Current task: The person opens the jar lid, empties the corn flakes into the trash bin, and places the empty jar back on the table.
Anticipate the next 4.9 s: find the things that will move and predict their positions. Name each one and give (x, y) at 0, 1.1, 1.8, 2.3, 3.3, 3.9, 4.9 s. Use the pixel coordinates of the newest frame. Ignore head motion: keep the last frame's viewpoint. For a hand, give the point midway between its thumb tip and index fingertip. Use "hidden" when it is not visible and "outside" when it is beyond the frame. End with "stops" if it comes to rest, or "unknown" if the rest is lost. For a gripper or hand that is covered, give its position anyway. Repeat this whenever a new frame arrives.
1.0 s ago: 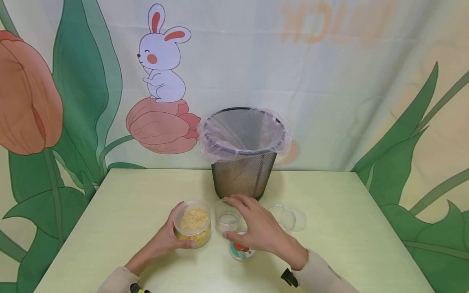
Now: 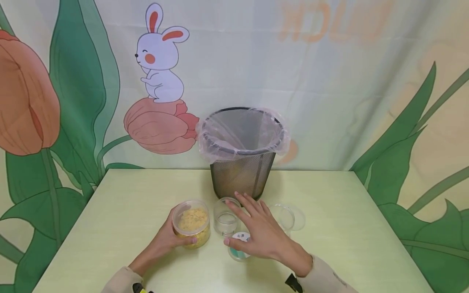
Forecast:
clear plastic jar of corn flakes: (192, 225) (192, 217) (207, 207) (219, 205) (230, 207) (230, 208) (232, 211)
translucent round jar lid: (191, 216) (193, 208) (209, 201) (222, 200) (234, 202) (235, 203) (236, 208)
left hand: (191, 213) (192, 203) (206, 197) (216, 197) (229, 197) (229, 199) (231, 202)
right hand: (222, 212) (225, 204) (222, 197) (219, 196) (219, 197) (220, 201) (223, 209)

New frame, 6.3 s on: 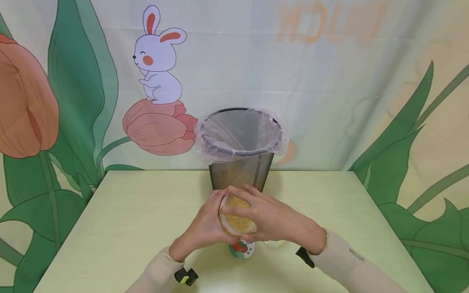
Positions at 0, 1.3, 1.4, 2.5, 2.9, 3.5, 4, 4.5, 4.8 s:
translucent round jar lid: (237, 213) (236, 205) (235, 203) (239, 205) (240, 208) (240, 212) stops
right hand: (228, 217) (221, 200) (221, 196) (223, 200) (224, 204) (225, 212) stops

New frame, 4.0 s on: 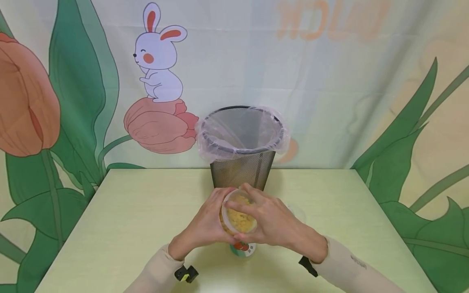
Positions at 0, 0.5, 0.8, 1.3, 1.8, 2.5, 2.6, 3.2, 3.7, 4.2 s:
clear plastic jar of corn flakes: (235, 213) (234, 214) (233, 215) (233, 214) (233, 210) (234, 204) (233, 204) (231, 213) stops
translucent round jar lid: (240, 212) (240, 211) (240, 212) (239, 210) (239, 207) (239, 200) (238, 200) (236, 210) stops
left hand: (233, 207) (232, 206) (232, 209) (232, 206) (232, 202) (234, 197) (233, 199) (231, 203) stops
right hand: (226, 213) (225, 213) (226, 212) (225, 207) (222, 201) (221, 190) (222, 190) (217, 205) (221, 203) (223, 194)

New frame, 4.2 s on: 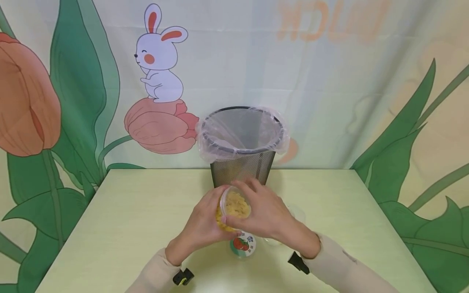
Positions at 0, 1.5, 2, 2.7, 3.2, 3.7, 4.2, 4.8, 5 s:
clear plastic jar of corn flakes: (231, 211) (230, 217) (229, 215) (229, 217) (227, 217) (228, 212) (225, 211) (220, 210) (215, 208)
left hand: (230, 204) (228, 208) (228, 208) (227, 208) (225, 206) (226, 205) (223, 204) (218, 203) (214, 201)
right hand: (223, 194) (223, 204) (222, 199) (223, 211) (223, 214) (222, 193) (219, 202) (223, 203) (227, 201)

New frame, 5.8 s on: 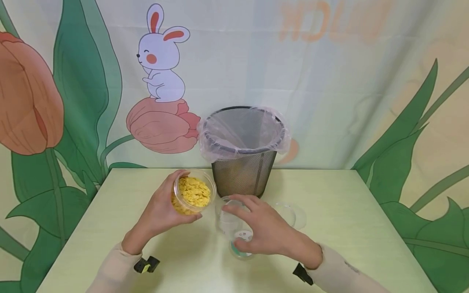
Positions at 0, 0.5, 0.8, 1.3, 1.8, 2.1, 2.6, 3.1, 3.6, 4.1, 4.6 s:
clear plastic jar of corn flakes: (193, 194) (184, 189) (182, 189) (182, 189) (182, 189) (183, 190) (182, 190) (181, 189) (182, 188) (184, 184) (187, 169)
translucent round jar lid: (237, 221) (219, 244) (208, 250) (203, 257) (201, 255) (202, 254) (203, 249) stops
left hand: (193, 189) (186, 185) (185, 185) (184, 185) (184, 185) (185, 185) (185, 185) (183, 183) (185, 183) (187, 180) (189, 167)
right hand: (224, 216) (206, 235) (198, 241) (192, 247) (190, 248) (191, 245) (189, 240) (195, 225) (208, 215) (221, 195) (237, 166)

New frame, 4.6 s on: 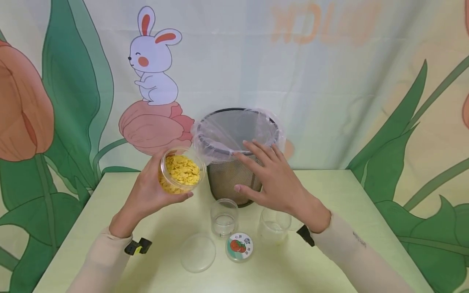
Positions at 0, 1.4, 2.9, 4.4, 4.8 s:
clear plastic jar of corn flakes: (181, 172) (198, 131) (203, 118) (212, 103) (213, 105)
left hand: (183, 170) (199, 135) (202, 123) (211, 107) (214, 108)
right hand: (231, 168) (254, 120) (265, 126) stops

